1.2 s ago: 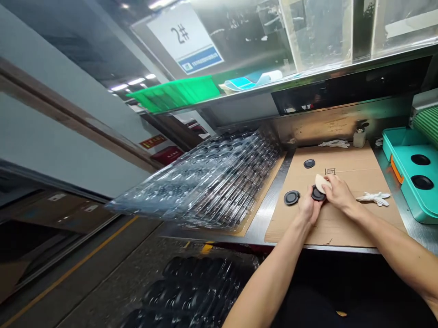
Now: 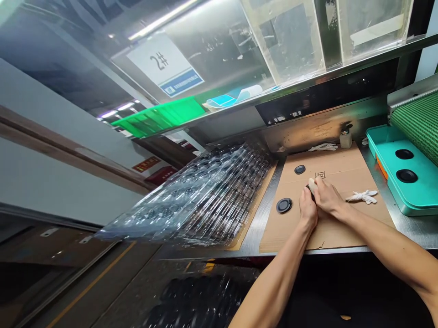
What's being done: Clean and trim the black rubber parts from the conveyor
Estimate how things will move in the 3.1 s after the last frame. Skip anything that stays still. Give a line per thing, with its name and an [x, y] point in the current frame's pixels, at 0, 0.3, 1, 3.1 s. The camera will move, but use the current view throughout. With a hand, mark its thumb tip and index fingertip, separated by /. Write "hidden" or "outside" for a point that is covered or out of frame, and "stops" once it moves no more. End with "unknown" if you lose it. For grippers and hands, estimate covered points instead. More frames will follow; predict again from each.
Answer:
black round rubber part: [310, 192] [311, 196] [279, 202] [280, 209]
off-white wiping pad: [312, 185] [313, 184] [326, 184] hidden
black round rubber part: [407, 176] [407, 176] [407, 176] [335, 160]
left hand: [304, 185]/[310, 182] [305, 187]/[311, 185] [287, 207]/[279, 198] [345, 162]/[340, 155]
right hand: [314, 189]/[312, 186] [316, 187]/[314, 184] [327, 173]/[325, 172] [326, 191]/[323, 186]

